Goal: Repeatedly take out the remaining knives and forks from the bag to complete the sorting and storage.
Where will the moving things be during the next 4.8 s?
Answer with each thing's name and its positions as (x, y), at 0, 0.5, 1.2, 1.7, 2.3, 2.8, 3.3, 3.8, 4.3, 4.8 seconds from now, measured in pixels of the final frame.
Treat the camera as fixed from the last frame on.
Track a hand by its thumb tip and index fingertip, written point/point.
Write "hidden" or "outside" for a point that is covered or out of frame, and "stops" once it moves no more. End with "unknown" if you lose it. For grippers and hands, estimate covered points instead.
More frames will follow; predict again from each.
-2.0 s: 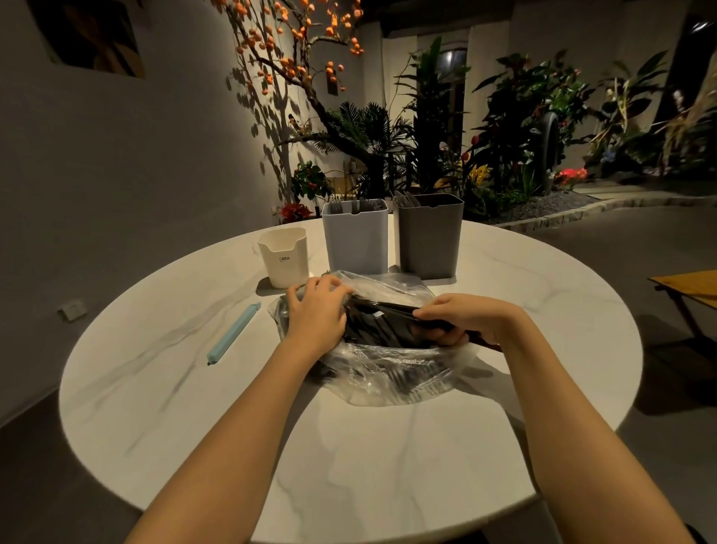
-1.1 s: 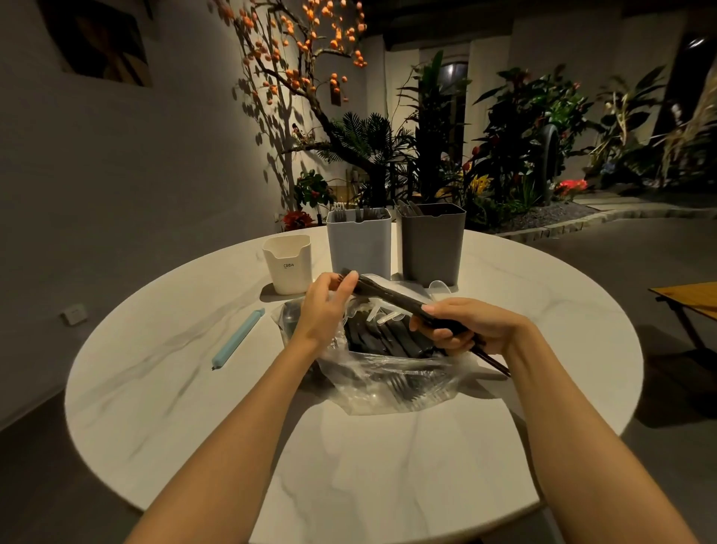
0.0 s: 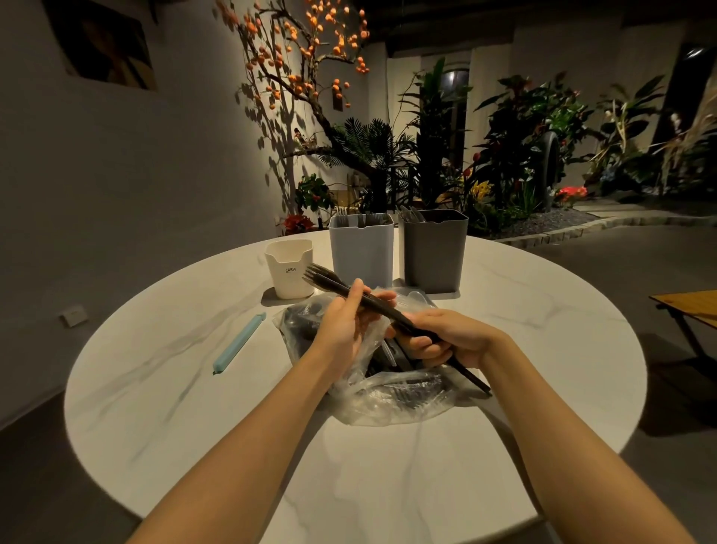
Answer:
bunch of metal forks: (361, 297) (336, 295) (334, 300) (335, 258) (390, 290) (387, 279) (372, 287) (379, 273) (357, 265) (340, 260)
bunch of metal table knives: (446, 353) (434, 342) (435, 333) (437, 325) (440, 315) (424, 302) (424, 297) (404, 286) (397, 289) (408, 280)
small clear plastic spoon: (417, 301) (420, 300) (414, 295) (429, 285) (440, 274) (425, 273) (436, 271) (409, 264) (382, 257) (366, 254)
left hand: (358, 282)/(379, 294) (346, 283)/(354, 291) (337, 284)/(355, 301) (344, 264)/(358, 273) (382, 295)/(379, 296) (396, 286)/(402, 302) (379, 283)/(391, 298) (409, 266)/(403, 272) (379, 257)/(386, 259) (354, 247)/(361, 249)
right hand: (399, 313)/(391, 337) (401, 303)/(408, 335) (390, 315)/(396, 328) (399, 301)/(413, 313) (436, 257)/(417, 293) (401, 274)/(401, 296) (409, 270)/(399, 287) (388, 272)/(380, 279) (380, 272)/(373, 281) (395, 256)/(388, 276)

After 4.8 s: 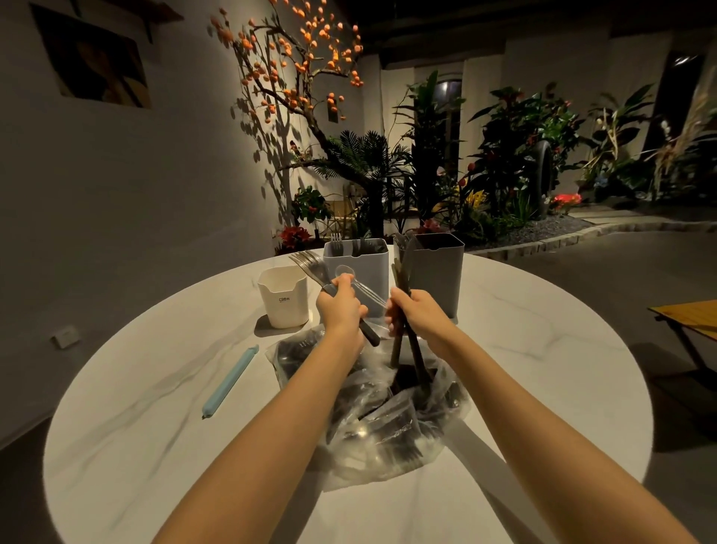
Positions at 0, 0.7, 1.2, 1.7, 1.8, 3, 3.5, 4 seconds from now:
bunch of metal forks: (334, 294) (365, 252) (383, 245) (393, 249) (393, 247) (374, 229) (388, 221) (360, 243)
bunch of metal table knives: (404, 314) (452, 235) (473, 214) (425, 227) (422, 228) hidden hidden (411, 238)
small clear plastic spoon: (361, 287) (386, 264) (400, 262) (411, 268) (411, 268) hidden (334, 259) (318, 269)
left hand: (349, 279)/(355, 282) (375, 246)/(378, 251) (390, 242)/(390, 248) (405, 247)/(410, 250) (406, 246)/(411, 251) (368, 262)/(374, 269) (332, 254)/(338, 262) (309, 252)/(313, 255)
right hand: (390, 289)/(383, 311) (450, 222)/(438, 238) (462, 205)/(457, 212) (423, 234)/(438, 208) (428, 233)/(430, 204) (387, 209)/(383, 210) (391, 219)/(388, 220) (359, 240)/(358, 247)

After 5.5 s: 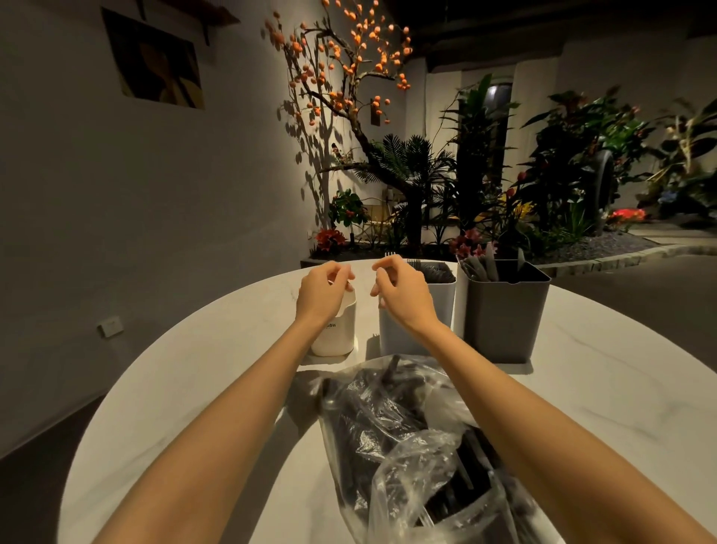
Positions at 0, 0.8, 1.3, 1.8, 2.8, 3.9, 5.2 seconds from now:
clear plastic cutlery bag: (414, 454) (414, 454) (414, 454) (421, 449) (428, 464) (453, 471) (445, 481)
bunch of metal forks: hidden hidden hidden hidden hidden (504, 434) (539, 465)
left hand: (346, 264)/(352, 277) (416, 314)/(428, 338) (464, 397)/(468, 419) (410, 435)/(431, 407) (432, 413)/(424, 409) (514, 511)/(465, 500) (424, 368)/(418, 372)
right hand: (380, 268)/(372, 268) (441, 307)/(434, 321) (485, 372)/(465, 408) (448, 439)/(481, 463) (438, 427)/(443, 417) (463, 390)/(476, 401) (475, 426)/(501, 451)

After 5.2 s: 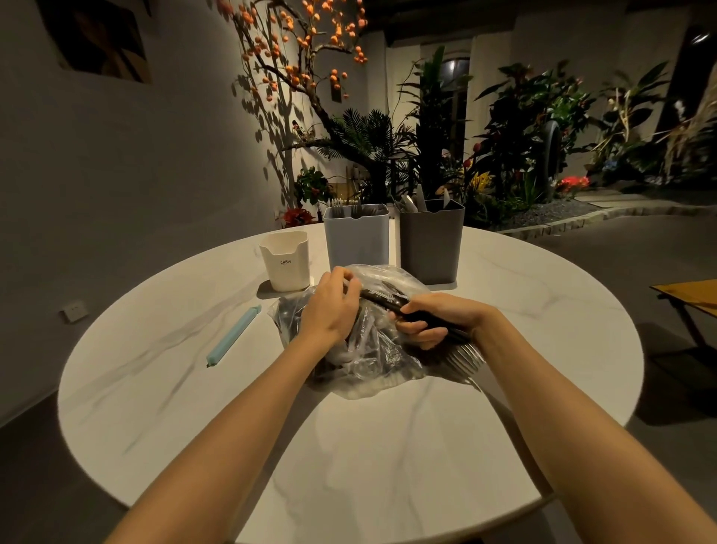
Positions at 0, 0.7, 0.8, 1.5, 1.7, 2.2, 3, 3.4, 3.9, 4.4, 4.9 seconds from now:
bunch of metal table knives: (403, 311) (405, 319) (404, 320) (389, 305) (377, 297) (365, 297) (368, 308) (319, 266) (376, 259) (375, 264) (389, 271)
bunch of metal forks: (439, 330) (442, 340) (440, 340) (433, 328) (432, 328) (431, 327) (428, 326) (434, 323) (437, 323) (436, 337) (414, 299)
small clear plastic spoon: hidden hidden hidden hidden hidden hidden hidden (409, 273) (409, 271) (437, 268) (463, 282)
left hand: (356, 273)/(354, 282) (370, 273)/(374, 293) (373, 275)/(375, 300) (378, 284)/(391, 295) (366, 279)/(382, 285) (354, 280)/(372, 292) (361, 281)/(381, 298) (315, 245)/(341, 267) (378, 271)/(378, 280) (380, 277)/(372, 286) (385, 290)/(394, 288)
right hand: (395, 311)/(412, 324) (393, 327)/(387, 337) (391, 327)/(385, 339) (391, 309)/(401, 329) (393, 307)/(390, 327) (390, 301)/(388, 326) (386, 303)/(380, 323) (395, 298)/(384, 312) (391, 300)/(399, 329) (412, 285)/(389, 303) (423, 281)/(419, 289)

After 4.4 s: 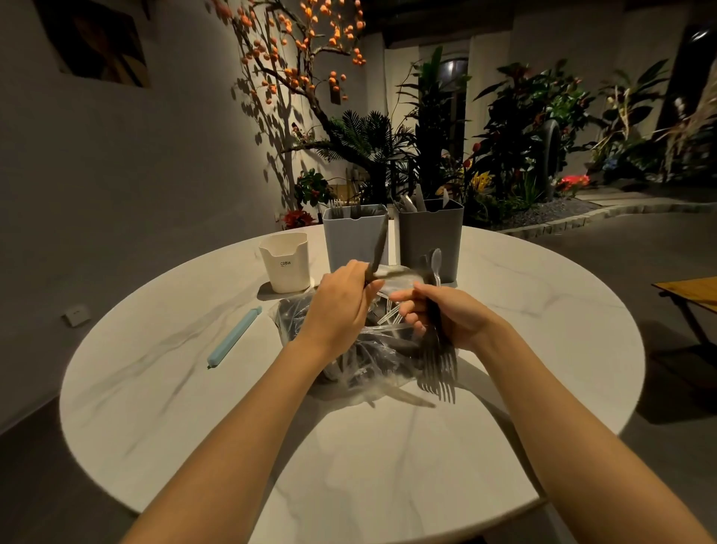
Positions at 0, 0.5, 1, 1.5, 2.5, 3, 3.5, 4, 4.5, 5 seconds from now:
bunch of metal table knives: (374, 264) (387, 271) (358, 263) (338, 273) (310, 280) (308, 277) (330, 276) (361, 283) (363, 264) (372, 225)
bunch of metal forks: (436, 337) (413, 298) (397, 282) (385, 283) (359, 282) (357, 291) (369, 295) (395, 288) (403, 269) (419, 223)
small clear plastic spoon: (436, 267) (462, 281) (449, 294) (440, 289) (433, 271) hidden hidden hidden (415, 244) (425, 199)
left hand: (379, 276)/(371, 286) (384, 289)/(393, 288) (399, 289)/(391, 264) (377, 269)/(379, 282) (336, 261)/(352, 268) (335, 264)/(348, 272) (363, 267)/(366, 287) (367, 281)/(378, 288) (370, 248)/(380, 274) (373, 195)/(391, 219)
right hand: (412, 284)/(388, 302) (422, 281)/(418, 288) (417, 278)/(393, 287) (411, 281)/(391, 296) (419, 273)/(405, 303) (412, 296)/(403, 293) (365, 293)/(365, 316) (383, 283)/(374, 289) (398, 253)/(391, 270) (416, 208)/(409, 226)

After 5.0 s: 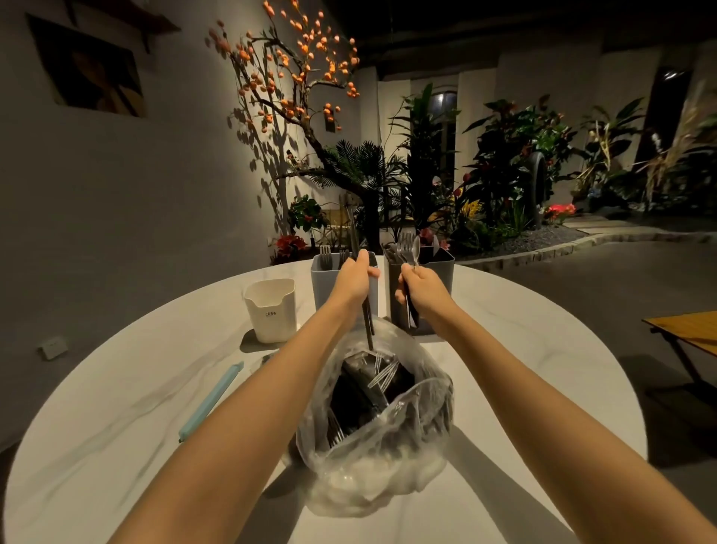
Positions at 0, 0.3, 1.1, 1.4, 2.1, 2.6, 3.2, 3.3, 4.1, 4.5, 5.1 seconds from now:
bunch of metal table knives: (361, 280) (365, 262) (376, 250) (359, 232) (396, 248) stops
bunch of metal forks: (409, 280) (413, 276) (425, 270) (435, 256) (438, 256) (407, 264) (342, 251) (328, 242) (346, 255) stops
small clear plastic spoon: (414, 256) (414, 251) (427, 248) (429, 242) (436, 241) (411, 239) (376, 256) (374, 259) (347, 266) (322, 274) (269, 270)
left hand: (361, 250)/(380, 276) (352, 233)/(365, 246) (385, 236)/(395, 251) (375, 225)/(384, 237) (398, 235)/(383, 239) (402, 232)/(409, 250) (336, 238)/(343, 245) (317, 229)/(327, 234) (325, 240)/(325, 251) (324, 261)/(320, 268) (261, 256)/(263, 256)
right hand: (405, 264)/(398, 284) (410, 264)/(398, 287) (422, 259)/(413, 275) (434, 259)/(427, 268) (436, 248)/(428, 262) (398, 246)/(399, 267) (370, 262)/(357, 282) (373, 264)/(360, 276) (357, 260)/(339, 286) (322, 278)/(316, 291) (283, 300)/(281, 305)

